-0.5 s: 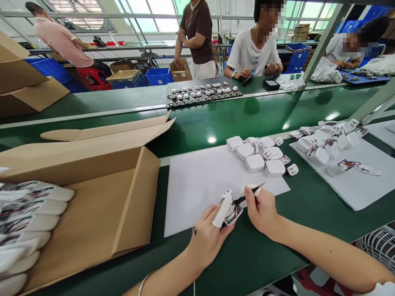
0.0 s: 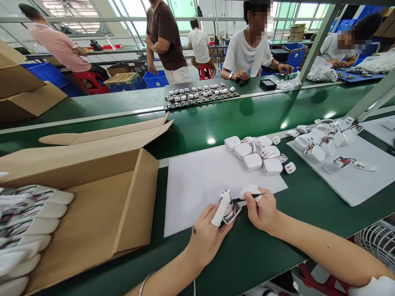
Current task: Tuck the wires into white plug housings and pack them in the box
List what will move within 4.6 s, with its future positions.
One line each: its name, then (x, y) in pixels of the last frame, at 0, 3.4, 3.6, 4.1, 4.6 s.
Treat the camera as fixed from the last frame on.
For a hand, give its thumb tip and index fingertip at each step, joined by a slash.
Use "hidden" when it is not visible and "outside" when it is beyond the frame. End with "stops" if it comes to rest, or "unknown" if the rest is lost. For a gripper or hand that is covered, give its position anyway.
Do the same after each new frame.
black tweezers: (248, 197) (252, 196) (257, 194) (249, 182) (234, 195)
white plug housing with wires: (232, 143) hidden (222, 152) (219, 202) (219, 203)
right hand: (245, 196)/(243, 207) (250, 186)/(257, 200) (252, 187)/(259, 201) (242, 183)/(242, 193) (234, 194)/(225, 196)

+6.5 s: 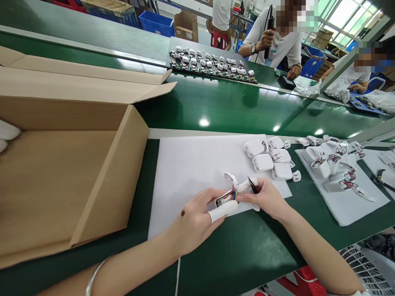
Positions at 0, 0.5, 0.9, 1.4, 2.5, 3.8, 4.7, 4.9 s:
black tweezers: (253, 186) (248, 184) (248, 184) (246, 186) (258, 184) (259, 195) stops
right hand: (234, 201)/(234, 196) (231, 199)/(234, 194) (232, 194)/(235, 195) (232, 191)/(233, 194) (248, 179)/(246, 184) (254, 193)/(243, 198) (250, 194)/(240, 198) (251, 196)/(241, 202)

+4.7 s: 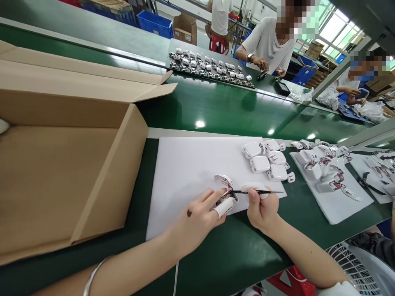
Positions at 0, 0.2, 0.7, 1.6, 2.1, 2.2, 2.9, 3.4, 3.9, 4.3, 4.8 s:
black tweezers: (256, 192) (257, 194) (248, 192) (249, 197) (268, 198) (260, 194) (256, 195) (262, 192) (257, 187) (254, 185) (254, 181)
left hand: (224, 206)/(227, 208) (222, 207)/(226, 208) (222, 205)/(227, 207) (222, 207)/(226, 210) (223, 206)/(227, 207) (222, 206)/(228, 208) (221, 207)/(228, 208) (221, 206)/(230, 205) (224, 210)/(234, 203) (226, 210)/(235, 205) (220, 212)/(235, 207)
right hand: (250, 192)/(240, 196) (251, 194)/(241, 200) (241, 192)/(239, 202) (242, 193)/(238, 202) (262, 200)/(249, 202) (256, 197)/(245, 202) (247, 195)/(242, 202) (255, 189)/(252, 206) (255, 185)/(251, 199) (250, 184)/(249, 200) (250, 176)/(256, 198)

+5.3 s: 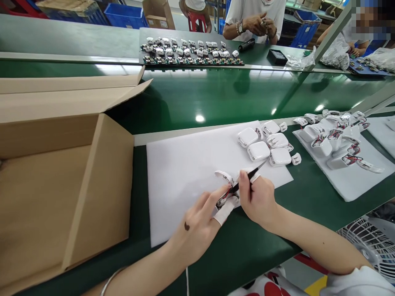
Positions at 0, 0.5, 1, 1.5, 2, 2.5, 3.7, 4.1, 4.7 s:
black tweezers: (248, 177) (250, 183) (248, 187) (254, 185) (249, 184) (252, 187) (277, 183) (261, 185) (269, 187)
white plug housing with wires: (227, 199) (225, 199) (225, 198) (224, 198) (224, 199) (225, 201) (162, 192) outside outside
left hand: (221, 209)/(232, 205) (224, 209)/(231, 203) (225, 207)/(232, 202) (225, 206)/(232, 200) (224, 207)/(233, 200) (225, 207)/(226, 189) (179, 190)/(163, 153) outside outside
right hand: (242, 176)/(245, 195) (245, 183)/(238, 189) (241, 186)/(235, 194) (248, 187)/(241, 195) (243, 183)/(246, 202) (244, 189)/(238, 198) (275, 187)/(278, 201) (254, 194)/(265, 199) (264, 198)/(269, 202)

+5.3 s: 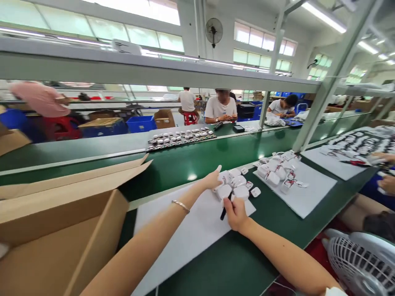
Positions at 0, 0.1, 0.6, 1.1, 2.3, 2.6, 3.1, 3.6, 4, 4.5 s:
black tweezers: (226, 206) (227, 204) (224, 203) (206, 206) (199, 209) (200, 207) (204, 204) (203, 206) (204, 215) (203, 213)
white plug housing with wires: (218, 186) (215, 188) (188, 220) (187, 224) (186, 227) (188, 226) (191, 226) stops
left hand: (225, 180)/(223, 174) (222, 186)/(220, 173) (194, 221)/(189, 214) (187, 232)/(188, 216) (189, 232)/(190, 228) (190, 232)/(192, 231) (190, 229)/(189, 234) (192, 230)/(185, 242) (190, 229)/(188, 238) (190, 229)/(186, 242)
right hand: (225, 199)/(229, 212) (226, 197)/(230, 210) (226, 196)/(224, 209) (202, 204)/(209, 216) (188, 220)/(192, 217) (187, 217)/(193, 218) (198, 203)/(200, 213) (197, 209)/(193, 212) (198, 213)/(194, 215) (198, 214)/(193, 216)

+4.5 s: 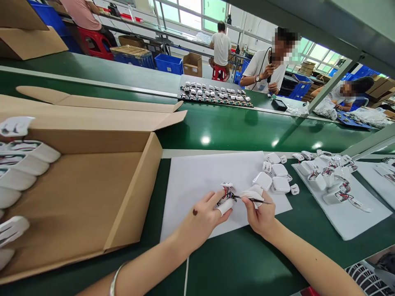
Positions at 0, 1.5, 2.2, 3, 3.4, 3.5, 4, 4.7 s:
black tweezers: (252, 200) (250, 206) (249, 201) (250, 199) (245, 190) (248, 195) (248, 194) (244, 192)
left hand: (227, 206)/(220, 216) (226, 206)/(227, 209) (226, 208)/(229, 208) (228, 207)/(227, 214) (226, 206)/(228, 207) stops
right hand: (245, 198)/(239, 198) (243, 200)/(240, 201) (245, 197)/(243, 200) (243, 197)/(237, 200) (242, 190)/(237, 193) (243, 191)/(238, 194) (243, 193)/(238, 197) (238, 191)/(233, 196)

